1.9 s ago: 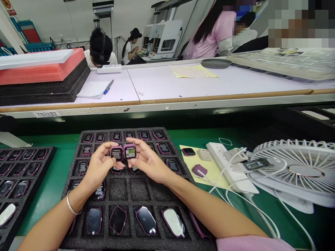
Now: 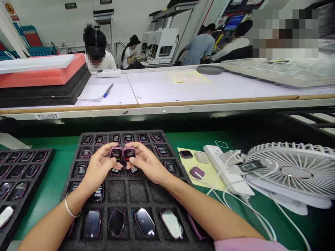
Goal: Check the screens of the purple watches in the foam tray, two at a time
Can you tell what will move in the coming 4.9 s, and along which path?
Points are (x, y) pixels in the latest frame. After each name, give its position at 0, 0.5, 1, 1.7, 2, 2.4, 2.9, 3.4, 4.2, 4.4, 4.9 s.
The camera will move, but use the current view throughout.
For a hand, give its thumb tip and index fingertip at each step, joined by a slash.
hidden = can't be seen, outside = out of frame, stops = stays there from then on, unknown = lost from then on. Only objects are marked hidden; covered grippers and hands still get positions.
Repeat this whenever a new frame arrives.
purple smartwatch: (116, 154) outside (115, 163) (116, 151) (116, 151) (116, 151) (116, 150) (116, 150) (117, 152) (117, 152) (121, 155)
purple smartwatch: (129, 154) (141, 182) (171, 230) (132, 150) (133, 151) (133, 151) (132, 152) (132, 151) (132, 152) (131, 153) (135, 153)
right hand: (128, 159)/(125, 148) (141, 199)/(135, 168) outside/(142, 195) (134, 151)/(129, 141) (132, 156)/(129, 144) (132, 157)/(129, 145) (132, 158)/(129, 145) (134, 162)/(129, 143) (133, 160)/(129, 144) (132, 160)/(128, 145) (132, 158)/(130, 146)

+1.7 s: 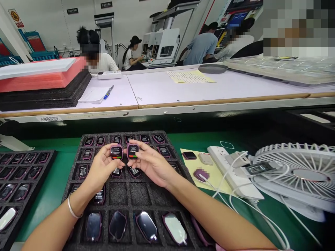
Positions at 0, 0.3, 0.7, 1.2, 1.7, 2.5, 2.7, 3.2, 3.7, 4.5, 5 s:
purple smartwatch: (116, 152) (116, 152) (117, 153) (116, 152) (117, 152) (118, 153) (117, 154) (122, 156) (122, 157) (109, 102) (98, 26)
purple smartwatch: (133, 151) (134, 152) (134, 153) (133, 154) (133, 153) (132, 154) (132, 154) (135, 155) (136, 155) (128, 101) (132, 15)
left hand: (124, 160)/(119, 146) (124, 159)/(116, 144) (121, 158)/(116, 146) (120, 157)/(116, 143) (120, 159)/(115, 141) (123, 162)/(118, 143) (124, 161)/(119, 144) (123, 160)/(122, 146) (121, 161)/(123, 149) (105, 104)/(108, 86) (117, 42)/outside
right hand: (134, 153)/(129, 142) (133, 157)/(130, 146) (132, 159)/(130, 146) (132, 160)/(129, 147) (135, 163)/(130, 145) (134, 161)/(129, 145) (132, 162)/(128, 146) (132, 159)/(131, 147) (132, 162)/(131, 149) (131, 101)/(124, 89) (137, 47)/outside

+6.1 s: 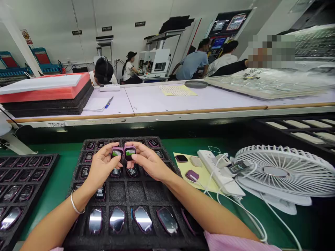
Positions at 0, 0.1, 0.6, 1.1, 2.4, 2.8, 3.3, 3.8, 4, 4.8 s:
purple smartwatch: (117, 153) (117, 154) (120, 158) (117, 155) (117, 157) (117, 157) (117, 157) (118, 157) (118, 158) (119, 191)
purple smartwatch: (130, 153) (130, 154) (131, 156) (130, 153) (133, 154) (134, 154) (135, 154) (137, 154) (138, 154) (137, 190)
left hand: (123, 156)/(119, 144) (123, 157)/(119, 145) (122, 160)/(121, 150) (119, 159)/(117, 148) (117, 155)/(117, 149) (116, 155)/(116, 150) (114, 152)/(117, 149) (114, 153)/(117, 149) (115, 154)/(117, 151) (119, 199)/(123, 182)
right hand: (131, 155)/(125, 145) (131, 156)/(125, 146) (130, 158)/(127, 151) (131, 161)/(128, 147) (137, 150)/(130, 146) (137, 149)/(130, 147) unknown

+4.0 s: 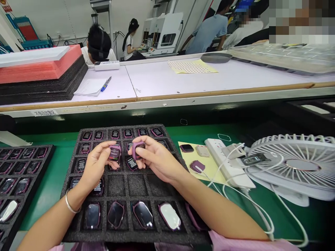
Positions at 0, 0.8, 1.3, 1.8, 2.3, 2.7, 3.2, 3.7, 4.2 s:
purple smartwatch: (115, 152) (118, 184) stops
purple smartwatch: (138, 150) (136, 184) stops
purple smartwatch: hidden hidden (69, 212) (102, 163) (105, 140) (105, 143) (105, 145) stops
purple smartwatch: (181, 184) (181, 184) (178, 182) (129, 168) (117, 144) (119, 146) (118, 147) (119, 149) (119, 150)
left hand: (112, 148)/(114, 144) (118, 193)/(122, 176) (73, 213)/(65, 211) (109, 173)/(108, 162) (112, 144)/(110, 130) (112, 146)/(110, 132) (112, 147)/(109, 135) stops
right hand: (135, 147)/(133, 142) (137, 194)/(130, 175) (177, 182)/(184, 183) (131, 166)/(127, 156) (121, 148)/(114, 134) (122, 151)/(116, 137) (124, 150)/(115, 137) (125, 153)/(116, 139) (126, 153)/(116, 140)

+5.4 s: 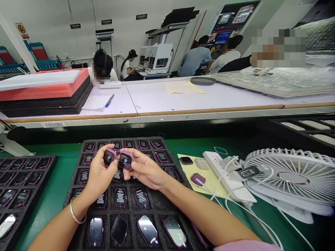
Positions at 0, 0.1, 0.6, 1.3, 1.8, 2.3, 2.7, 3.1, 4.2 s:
purple smartwatch: (109, 157) (109, 156) (110, 156) (114, 155) (117, 156) (118, 157) stops
purple smartwatch: (125, 160) (125, 160) (125, 160) (128, 152) (130, 154) (131, 154) stops
left hand: (117, 160)/(113, 146) (118, 160)/(113, 146) (118, 160)/(114, 146) (116, 150)/(113, 144) (118, 156)/(116, 148) (119, 159)/(118, 150) (121, 160)/(118, 150) (120, 160)/(117, 150) (117, 158)/(117, 151)
right hand: (132, 164)/(121, 151) (132, 164)/(121, 151) (132, 164)/(121, 151) (131, 149)/(125, 145) (130, 157)/(127, 146) (129, 156)/(127, 147) (129, 160)/(127, 147) (127, 161)/(126, 148) (129, 159)/(127, 150)

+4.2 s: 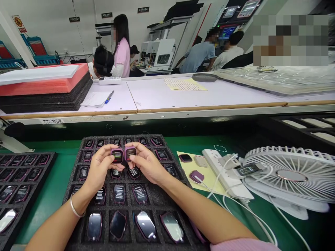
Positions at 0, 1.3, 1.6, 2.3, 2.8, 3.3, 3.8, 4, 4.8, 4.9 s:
purple smartwatch: (117, 156) hidden (103, 208) (113, 148) (115, 147) stops
purple smartwatch: (130, 153) (148, 246) outside (130, 147) stops
right hand: (128, 156)/(126, 147) outside/(136, 238) unknown

